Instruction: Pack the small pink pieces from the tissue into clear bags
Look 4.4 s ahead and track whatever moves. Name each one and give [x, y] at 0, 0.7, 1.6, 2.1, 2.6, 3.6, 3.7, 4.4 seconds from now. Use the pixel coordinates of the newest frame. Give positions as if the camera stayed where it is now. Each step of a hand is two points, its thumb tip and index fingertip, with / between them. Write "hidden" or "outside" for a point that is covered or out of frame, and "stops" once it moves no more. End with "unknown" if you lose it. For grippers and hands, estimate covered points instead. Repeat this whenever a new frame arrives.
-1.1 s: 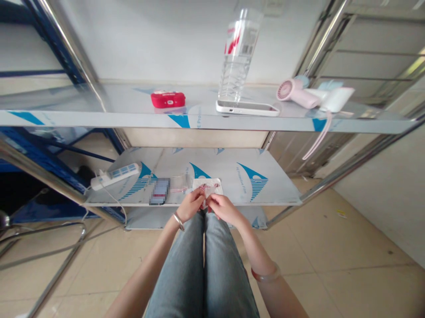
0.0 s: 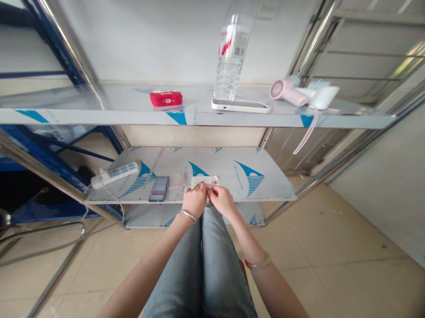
small clear zip bag: [207, 192] [210, 196] [207, 201] [208, 204] [207, 202] [195, 197] [197, 196] [201, 188]
left hand: [204, 192]/[205, 192] [207, 195]/[206, 197] [209, 205]/[211, 191] [213, 212]/[212, 199] [214, 210]/[212, 197] [200, 196]/[196, 188] [201, 195]/[197, 188] [207, 186]/[203, 180]
right hand: [209, 191]/[211, 200] [213, 194]/[211, 192] [207, 197]/[208, 202] [206, 205]/[205, 203] [209, 206]/[207, 202] [211, 185]/[210, 187] [212, 185]/[210, 187] [208, 169]/[208, 170]

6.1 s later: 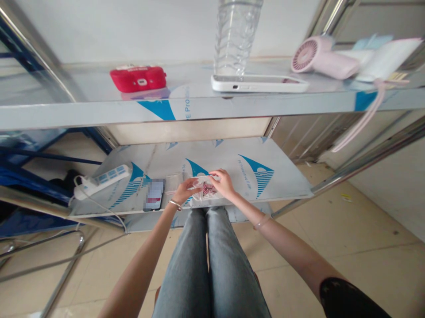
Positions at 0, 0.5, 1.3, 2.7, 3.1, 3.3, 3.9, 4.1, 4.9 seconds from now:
left hand: [202, 189]/[199, 180] [201, 192]/[199, 181] [202, 197]/[200, 186] [199, 198]/[198, 186] [198, 197]/[198, 185] [198, 197]/[197, 185] [196, 198]/[196, 185] [196, 198]/[196, 186] [200, 200]/[199, 187]
right hand: [210, 177]/[209, 175] [212, 195]/[213, 195] [207, 181]/[207, 182] [207, 182]/[207, 182] [200, 184]/[200, 185] [207, 184]/[207, 183] [209, 190]/[209, 189] [210, 190]/[210, 189] [202, 188]/[201, 186]

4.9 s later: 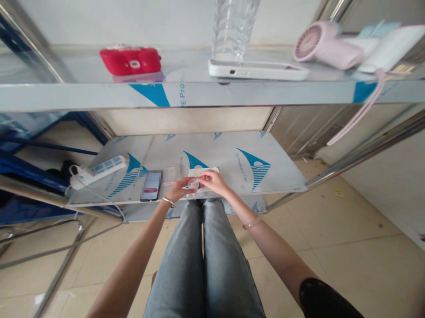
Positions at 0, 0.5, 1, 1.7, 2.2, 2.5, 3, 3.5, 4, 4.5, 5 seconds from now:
small clear zip bag: [194, 189] [196, 191] [194, 193] [196, 191] [198, 194] [198, 196] [199, 194] [198, 193] [201, 197] stops
left hand: [196, 191]/[196, 178] [199, 193]/[198, 180] [198, 193]/[197, 182] [199, 191]/[198, 180] [203, 190]/[195, 186] [199, 191]/[194, 191] [196, 191]/[195, 189] [192, 189]/[189, 189] [200, 193]/[199, 194] [205, 195]/[207, 194] [205, 194]/[209, 190]
right hand: [198, 179]/[197, 178] [210, 185]/[214, 184] [210, 183]/[214, 184] [198, 181]/[197, 178] [199, 192]/[199, 184] [204, 190]/[203, 188] [206, 189]/[205, 188] [205, 189]/[204, 189] [206, 191]/[205, 192] [205, 195]/[206, 201] [203, 192]/[206, 194]

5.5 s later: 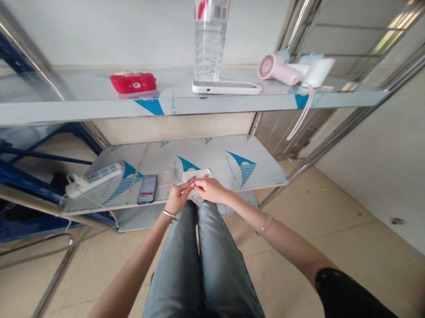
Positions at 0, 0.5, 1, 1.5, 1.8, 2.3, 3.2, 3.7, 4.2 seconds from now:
small clear zip bag: [195, 194] [208, 199] [223, 196] [223, 183] [224, 181] [221, 174] [214, 158] stops
left hand: [195, 186]/[199, 186] [207, 187]/[209, 193] [220, 188]/[221, 192] [215, 194]/[218, 188] [210, 207]/[212, 198] [209, 204]/[208, 192] stops
right hand: [196, 187]/[198, 193] [207, 191]/[219, 194] [223, 188]/[232, 190] [225, 178]/[223, 171] [220, 193]/[217, 187] [221, 183]/[218, 179] [211, 164]/[210, 161] [211, 166]/[211, 159] [195, 210]/[192, 207]

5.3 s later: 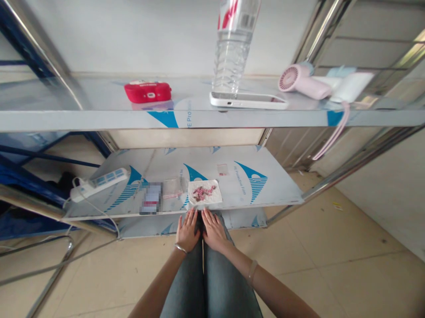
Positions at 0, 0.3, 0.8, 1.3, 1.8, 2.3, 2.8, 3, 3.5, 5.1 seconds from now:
small clear zip bag: hidden hidden hidden hidden hidden hidden hidden hidden [171, 190] [192, 222]
left hand: [197, 229]/[198, 212] [196, 230]/[198, 212] [194, 227]/[199, 214] [198, 229]/[199, 224] [199, 230]/[199, 226] [199, 230]/[199, 227] [198, 230]/[199, 228] [194, 224]/[195, 218] [168, 199]/[171, 196] [190, 216]/[192, 214]
right hand: [207, 232]/[202, 212] [205, 230]/[203, 212] [206, 229]/[204, 213] [204, 229]/[203, 221] [204, 229]/[204, 224] [205, 231]/[205, 228] [205, 228]/[204, 225] [205, 228]/[204, 226] [204, 230]/[204, 227] [193, 219]/[188, 221]

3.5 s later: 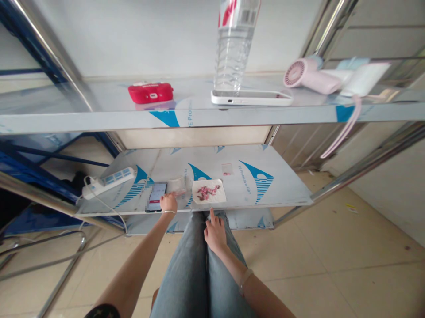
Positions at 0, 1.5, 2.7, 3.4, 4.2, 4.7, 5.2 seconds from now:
small clear zip bag: [175, 188] [196, 221] [202, 219] [198, 211] [202, 212] [204, 215] [204, 217]
left hand: [173, 197]/[176, 194] [194, 214]/[196, 213] [201, 218]/[202, 219] [196, 213]/[194, 214] [199, 213]/[199, 215] [201, 218]/[201, 221] [204, 225]/[206, 207]
right hand: [208, 228]/[208, 225] [197, 217]/[192, 219] [204, 215]/[201, 218] [199, 211]/[198, 216] [203, 212]/[201, 210] [204, 215]/[201, 210] unknown

